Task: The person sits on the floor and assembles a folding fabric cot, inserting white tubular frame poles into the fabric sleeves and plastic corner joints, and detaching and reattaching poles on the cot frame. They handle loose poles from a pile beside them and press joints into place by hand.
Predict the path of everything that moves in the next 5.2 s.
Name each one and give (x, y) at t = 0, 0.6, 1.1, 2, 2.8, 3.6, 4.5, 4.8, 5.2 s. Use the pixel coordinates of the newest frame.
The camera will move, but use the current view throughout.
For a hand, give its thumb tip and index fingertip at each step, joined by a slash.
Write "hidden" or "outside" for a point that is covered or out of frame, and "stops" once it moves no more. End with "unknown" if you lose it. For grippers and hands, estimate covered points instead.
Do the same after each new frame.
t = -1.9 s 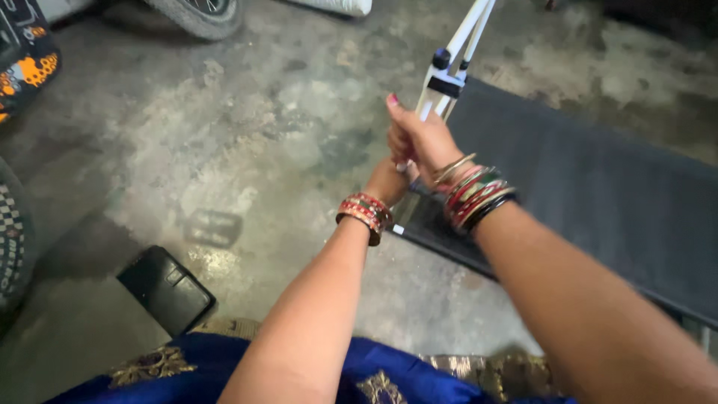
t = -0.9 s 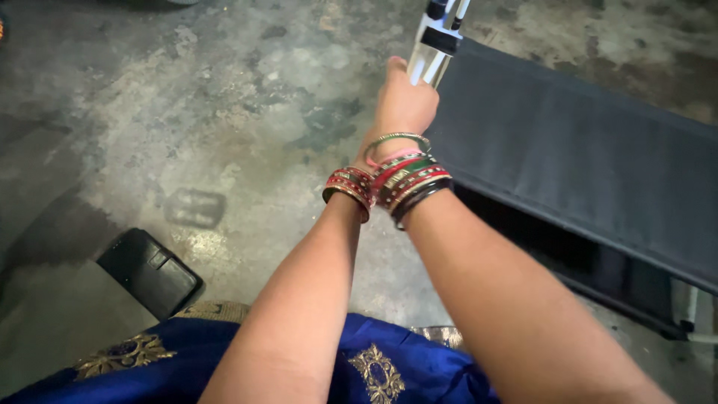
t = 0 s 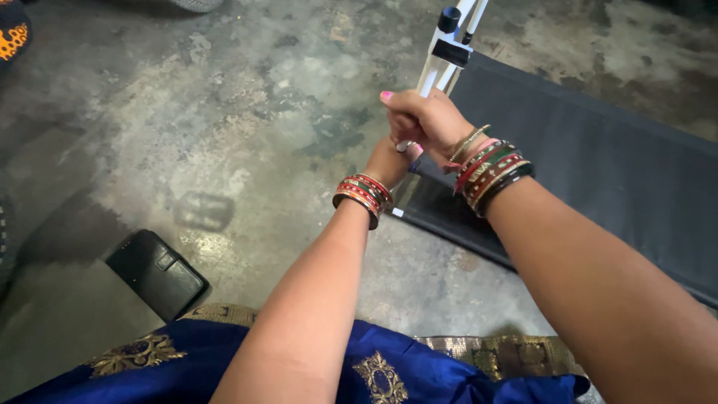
plain white pole: (429, 85) (432, 83) (438, 94) (529, 121) (519, 100) outside outside outside outside
white pole with corner joint: (444, 79) (450, 78) (454, 86) (471, 105) (404, 118) (640, 149) (692, 151) (695, 155) (687, 156)
left hand: (419, 146)/(420, 145) (420, 142)/(422, 141) (425, 144)/(427, 143) (438, 114)/(412, 58) (466, 111)/(484, 130) (626, 156)/(617, 186) (676, 183)/(667, 204) (674, 192)/(663, 214) (675, 194)/(669, 215)
right hand: (390, 88)/(408, 117) (407, 70)/(411, 110) (418, 76)/(409, 105) (507, 134)/(534, 141) (661, 150)/outside outside outside outside outside

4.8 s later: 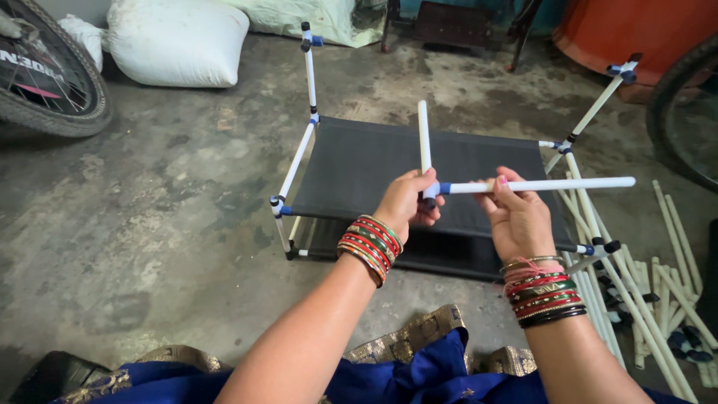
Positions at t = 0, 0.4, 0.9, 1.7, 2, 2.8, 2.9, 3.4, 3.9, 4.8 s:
plain white pole: (538, 185) (544, 182) (556, 185) (519, 197) (523, 197) (532, 195) (532, 191) (541, 193) (518, 172) outside
white pole with corner joint: (425, 146) (424, 148) (398, 147) (437, 171) (438, 180) (444, 186) (442, 186) (440, 181) (445, 190) (676, 250)
left hand: (431, 170)/(434, 185) (434, 171)/(440, 184) (412, 165)/(420, 174) (425, 170)/(397, 138) (409, 162)/(403, 147) (407, 163)/(407, 173) (403, 157)/(400, 176) (397, 153)/(386, 183) (427, 170)/(423, 174) (627, 268)/(630, 253)
right hand: (502, 183)/(502, 172) (506, 182)/(504, 171) (507, 188)/(515, 166) (494, 184)/(483, 199) (498, 186)/(491, 205) (504, 188)/(491, 199) (503, 189)/(491, 197) (512, 186)/(501, 195) (489, 190)/(483, 195) (689, 269)/(674, 282)

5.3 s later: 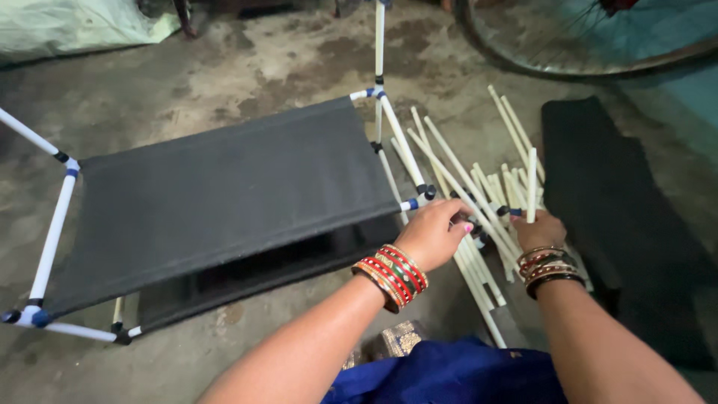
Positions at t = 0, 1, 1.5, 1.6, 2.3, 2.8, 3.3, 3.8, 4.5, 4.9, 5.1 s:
plain white pole: (532, 185) (485, 201) hidden hidden hidden hidden hidden hidden hidden hidden hidden
white pole with black end band: (30, 135) (30, 135) (30, 135) (30, 135) (30, 135) (30, 135) (30, 135) outside outside outside outside
left hand: (467, 226)/(466, 213) (445, 209)/(444, 197) (369, 173)/(365, 159) (345, 152)/(341, 140) (145, 57)/(128, 41) outside (6, 153)/outside (19, 119)/(10, 114) (17, 121)/outside (12, 124)/(2, 103) outside
right hand: (511, 219)/(522, 219) (481, 220)/(492, 200) (432, 194)/(437, 167) (432, 195)/(435, 164) (378, 163)/(370, 97) (142, 211)/(130, 165) (156, 187)/(148, 151) (230, 160)/(228, 130) (236, 163)/(234, 130) stops

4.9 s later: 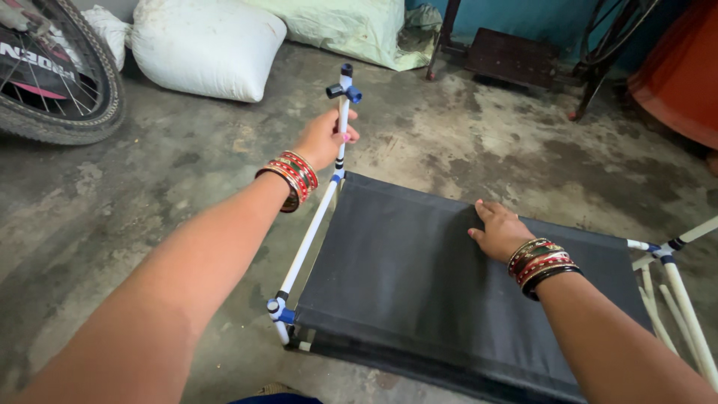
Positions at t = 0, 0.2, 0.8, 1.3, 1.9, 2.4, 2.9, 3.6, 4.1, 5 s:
white pole with black end band: (342, 130) (334, 117) (408, 196) (545, 252) outside outside outside outside outside outside
blue and white corner joint: (344, 88) (322, 71) (455, 206) (607, 264) outside outside outside hidden hidden outside
left hand: (351, 132)/(354, 114) (346, 126)/(330, 120) (419, 200)/(418, 190) (536, 245)/(519, 236) outside/(682, 307) (699, 325)/(687, 311) outside outside outside outside
right hand: (470, 231)/(481, 200) (471, 230)/(481, 199) (493, 199)/(489, 194) (601, 239)/(584, 238) outside outside outside outside outside outside

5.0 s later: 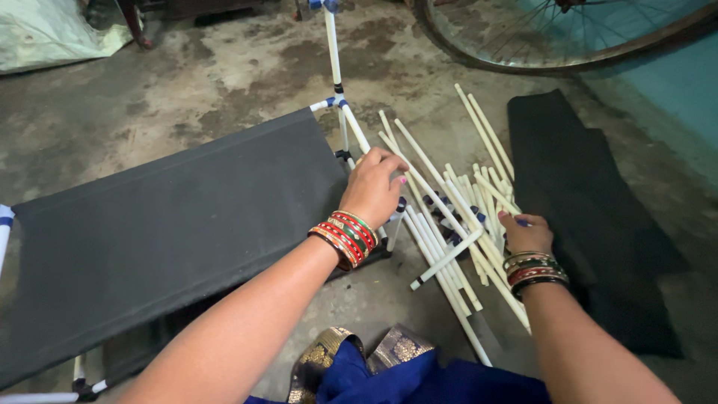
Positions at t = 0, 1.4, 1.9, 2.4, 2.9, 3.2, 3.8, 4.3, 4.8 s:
white pole with blue joint and black band: (333, 45) (333, 45) (350, 59) (347, 58) (350, 54) (344, 60) (343, 59) (338, 57) (341, 51)
left hand: (402, 180)/(405, 170) (361, 159)/(362, 149) (357, 88)/(353, 72) (359, 81)/(346, 78) (359, 82)/(350, 73) (358, 91)/(358, 78) (357, 92)/(354, 77) (360, 87)/(341, 79) (354, 77)/(338, 75)
right hand: (502, 219)/(515, 222) (388, 166)/(398, 150) (360, 167)/(367, 128) stops

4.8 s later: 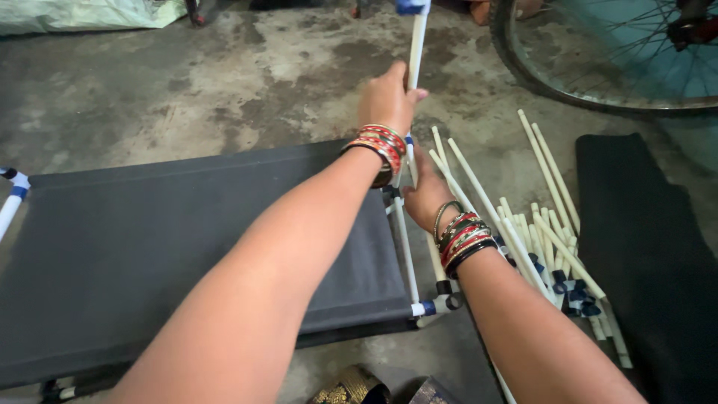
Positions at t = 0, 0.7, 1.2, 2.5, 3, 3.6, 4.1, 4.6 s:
white pole with blue joint and black band: (416, 54) (409, 144) (450, 226) (474, 284) (557, 267) (561, 292) (539, 293) (530, 280)
left hand: (422, 86)/(403, 80) (378, 166)/(377, 154) (397, 228)/(391, 217) (408, 236)/(423, 235) (472, 266)/(467, 212) (456, 265)/(459, 246) (454, 265)/(458, 250) (454, 268)/(459, 252)
right hand: (407, 192)/(421, 144) (466, 171)/(457, 172) (528, 200)/(514, 207) (519, 291)/(505, 272) (578, 301)/(577, 300) (587, 308)/(583, 316) (565, 314)/(593, 319) (551, 288)/(583, 283)

